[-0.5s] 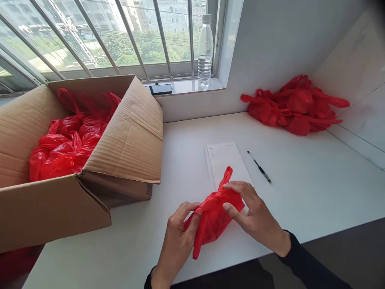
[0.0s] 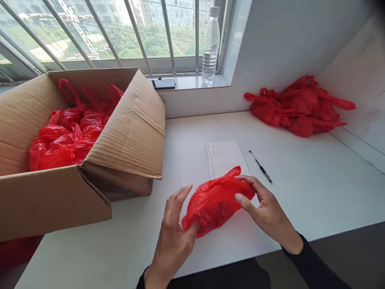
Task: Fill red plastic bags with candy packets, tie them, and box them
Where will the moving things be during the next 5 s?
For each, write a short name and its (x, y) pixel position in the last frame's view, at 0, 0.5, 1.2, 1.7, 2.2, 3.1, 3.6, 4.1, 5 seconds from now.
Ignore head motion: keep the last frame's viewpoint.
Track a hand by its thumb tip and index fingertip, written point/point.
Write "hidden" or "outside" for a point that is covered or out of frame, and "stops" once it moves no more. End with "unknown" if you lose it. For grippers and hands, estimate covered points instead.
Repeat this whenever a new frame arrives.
red plastic bag of candy: (215, 205) (223, 201) (220, 206) (222, 206) (216, 212) (210, 230) (207, 227) (203, 216) (196, 220)
left hand: (193, 210)/(190, 188) (195, 197)/(201, 192) (183, 212)/(186, 215) (191, 210)/(181, 197) (189, 210)/(191, 206) (178, 213)/(175, 201) (181, 218)/(182, 200) (196, 207)/(176, 181) (182, 220)/(153, 193)
right hand: (240, 192)/(238, 184) (259, 183)/(251, 185) (265, 184)/(263, 189) (270, 182)/(273, 179) (226, 226)/(214, 235) (232, 218)/(222, 216) unknown

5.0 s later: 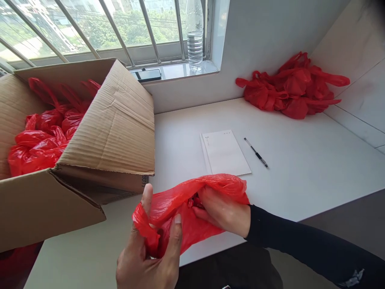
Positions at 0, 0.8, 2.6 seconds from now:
left hand: (175, 215)/(141, 191) (180, 215)/(147, 191) (179, 215)/(150, 192)
right hand: (193, 208)/(197, 208) (201, 210)/(201, 207) (209, 190)/(211, 206)

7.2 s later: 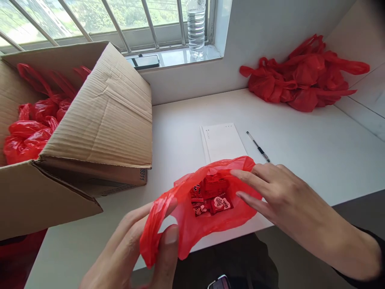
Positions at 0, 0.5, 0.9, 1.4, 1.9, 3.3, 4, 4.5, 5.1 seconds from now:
red plastic bag of candy: (205, 205) (215, 208) (234, 212) (236, 206) (213, 218) (201, 214) (199, 212) (207, 219) (212, 202)
right hand: (253, 187)/(236, 179) (242, 180)/(235, 189) (283, 175)/(282, 171) (292, 154)/(287, 185) (226, 207)/(194, 193) (204, 232)/(218, 230) (204, 222)/(206, 222) (198, 193)/(192, 195) (239, 182)/(242, 189)

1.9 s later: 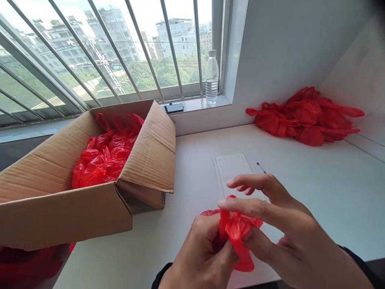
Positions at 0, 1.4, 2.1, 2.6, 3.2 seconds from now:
red plastic bag of candy: (232, 231) (222, 232) (220, 232) (225, 243) (229, 229)
left hand: (253, 245)/(246, 258) (215, 213)/(214, 218) (215, 217)/(218, 220) (214, 224)/(220, 210) (208, 261)/(211, 225)
right hand: (241, 223)/(221, 208) (225, 249)/(236, 248) (223, 242)/(226, 242) (217, 216)/(212, 218) (254, 212)/(257, 219)

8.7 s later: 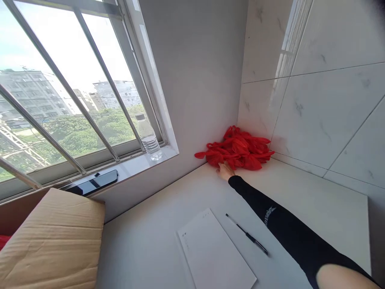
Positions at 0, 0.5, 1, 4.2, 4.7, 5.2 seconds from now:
red plastic bag of candy: (217, 157) (214, 192) (219, 263) hidden hidden hidden
right hand: (214, 167)/(216, 163) (221, 182)/(222, 179) (225, 239)/(226, 241) unknown

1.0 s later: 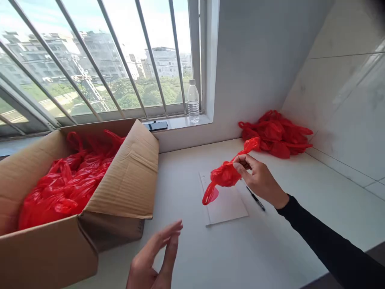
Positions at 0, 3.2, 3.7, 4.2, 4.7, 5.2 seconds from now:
red plastic bag of candy: (227, 174) hidden hidden (209, 237) (204, 247) (199, 249)

